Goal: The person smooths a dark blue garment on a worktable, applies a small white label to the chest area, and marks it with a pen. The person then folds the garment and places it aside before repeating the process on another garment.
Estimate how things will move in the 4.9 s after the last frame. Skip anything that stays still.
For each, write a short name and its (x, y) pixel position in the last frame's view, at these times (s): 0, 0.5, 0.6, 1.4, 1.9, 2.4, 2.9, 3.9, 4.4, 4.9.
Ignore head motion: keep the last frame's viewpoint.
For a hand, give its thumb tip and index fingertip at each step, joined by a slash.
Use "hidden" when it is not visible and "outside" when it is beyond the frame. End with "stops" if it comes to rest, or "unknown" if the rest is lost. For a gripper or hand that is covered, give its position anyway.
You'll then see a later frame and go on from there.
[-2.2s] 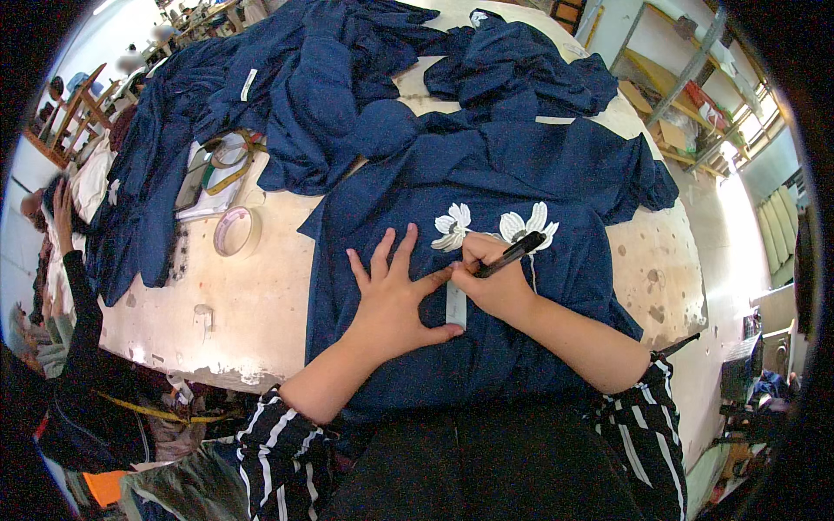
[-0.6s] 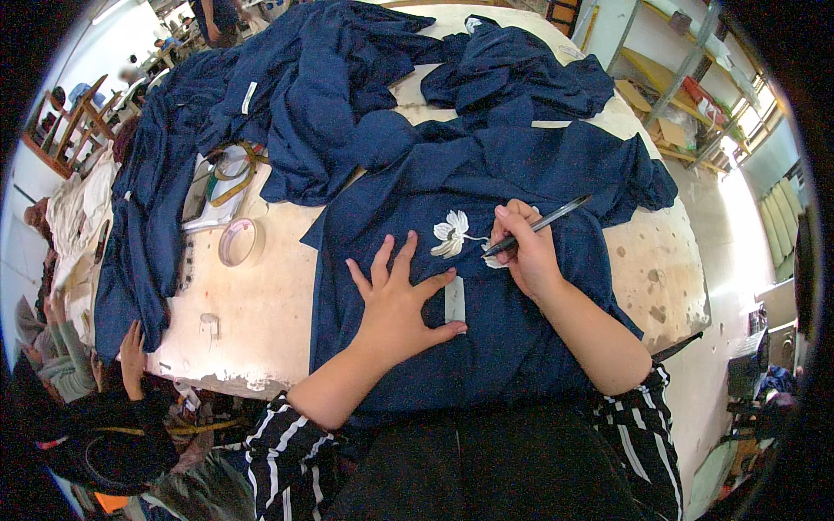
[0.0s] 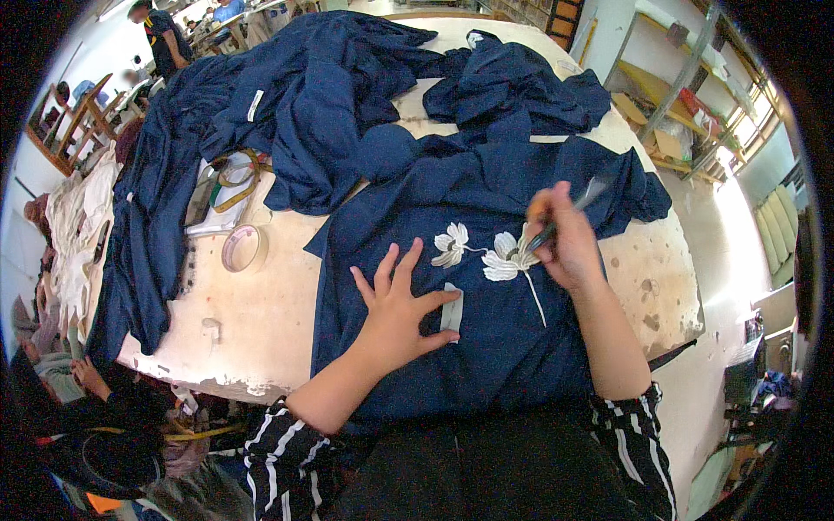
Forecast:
black pen: (560, 221) (514, 284) (512, 281) (507, 297) (508, 292) (508, 292) (514, 288) (513, 282) stops
right hand: (549, 188)/(532, 220) (453, 300)/(480, 293) (456, 295)/(482, 293) (457, 318)/(477, 310) (458, 313)/(479, 306) (461, 306)/(480, 303) (462, 299)/(482, 296) (464, 289)/(485, 290) (461, 288)/(484, 285) (465, 282)/(485, 282)

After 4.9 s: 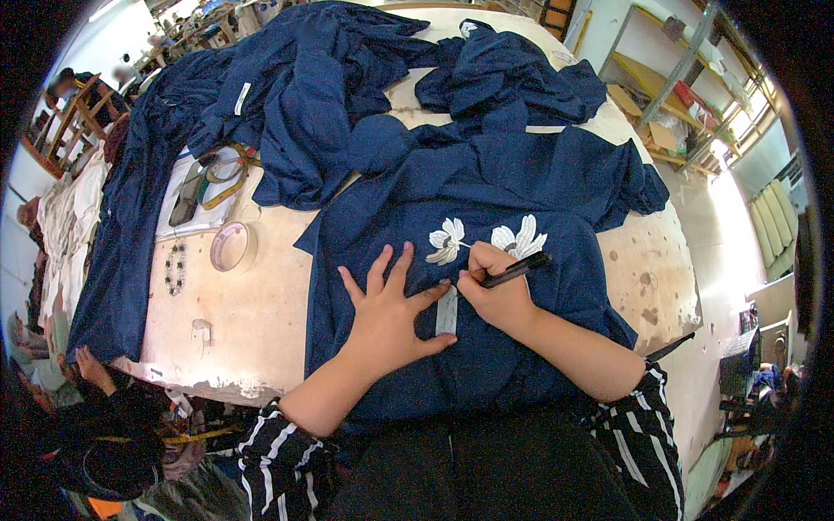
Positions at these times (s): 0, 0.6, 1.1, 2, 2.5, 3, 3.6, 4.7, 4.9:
black pen: (508, 272) (527, 248) (349, 268) (273, 222) (240, 202) stops
dark blue garment with white flowers: (474, 250) (474, 250) (474, 250) (482, 236) (454, 291) (555, 367) hidden hidden hidden
dark blue garment with white flowers: (508, 79) (508, 79) (508, 79) (508, 79) (508, 79) (508, 79) (508, 79) (450, 256) (503, 246)
left hand: (448, 343)/(445, 289) (451, 341)/(443, 283) (308, 269)/(313, 254) (291, 195)/(280, 167) (388, 248)/(398, 241) (407, 265)/(407, 246) (321, 239)/(310, 229) (378, 273)/(372, 254) (457, 364)/(455, 349)
right hand: (461, 278)/(482, 278) (483, 238)/(498, 249) (436, 352)/(453, 273) (616, 179)/(633, 133) (465, 362)/(412, 298) (616, 360)/(600, 323) (574, 210)/(567, 170) (515, 282)/(549, 214) (562, 240)/(575, 192)

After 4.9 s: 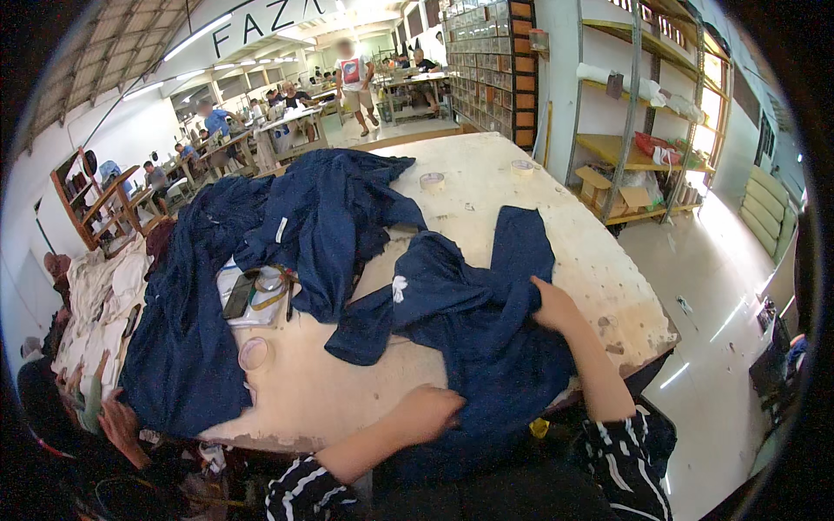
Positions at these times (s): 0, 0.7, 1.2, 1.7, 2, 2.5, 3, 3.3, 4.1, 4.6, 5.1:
dark blue garment with white flowers: (482, 332) (452, 400) (467, 382) (465, 403) (460, 403) (441, 417) (443, 378) (426, 363) (446, 368) (450, 421) (447, 424)
left hand: (449, 417)/(447, 406) (453, 377)/(450, 344) (335, 304)/(330, 301) (353, 425)/(354, 416) (403, 390)/(383, 393) (364, 332)/(365, 317) (397, 319)/(384, 312) (492, 371)/(456, 340) (307, 299)/(298, 268) (395, 433)/(374, 390) (398, 389)/(380, 353)
right hand: (524, 314)/(528, 275) (479, 312)/(461, 272) (570, 255)/(561, 229) (531, 315)/(544, 276) (540, 310)/(557, 300) (469, 325)/(456, 300) (434, 257)/(430, 237) (449, 198)/(458, 179) (564, 247)/(563, 247) (490, 411)/(491, 362) (468, 376)/(475, 335)

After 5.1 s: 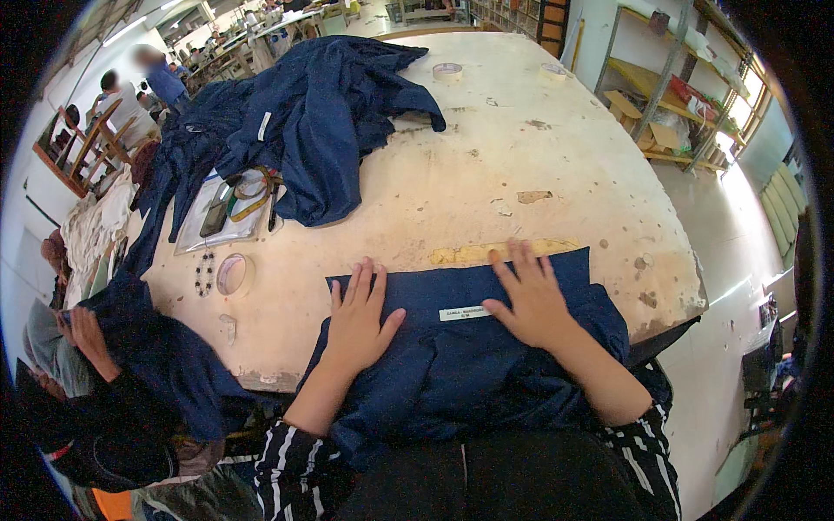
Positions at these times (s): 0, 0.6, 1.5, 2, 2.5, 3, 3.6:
dark blue garment with white flowers: (456, 358) (467, 359) (458, 345) (452, 314) (462, 318) (462, 321) (468, 324)
dark blue garment with white neck tag: (323, 115) (323, 115) (323, 115) (323, 115) (315, 111) (319, 94) (324, 107)
left hand: (401, 311)/(381, 265) (330, 327)/(316, 321) (307, 295)/(308, 290) (306, 259)/(304, 258) (338, 212)/(326, 205) (288, 126)/(276, 126) (391, 198)/(385, 192)
right hand: (486, 302)/(498, 252) (586, 299)/(600, 291) (583, 264)/(587, 256) (579, 230)/(578, 216) (569, 227)/(571, 221) (564, 233)/(567, 228) (564, 233)/(566, 227)

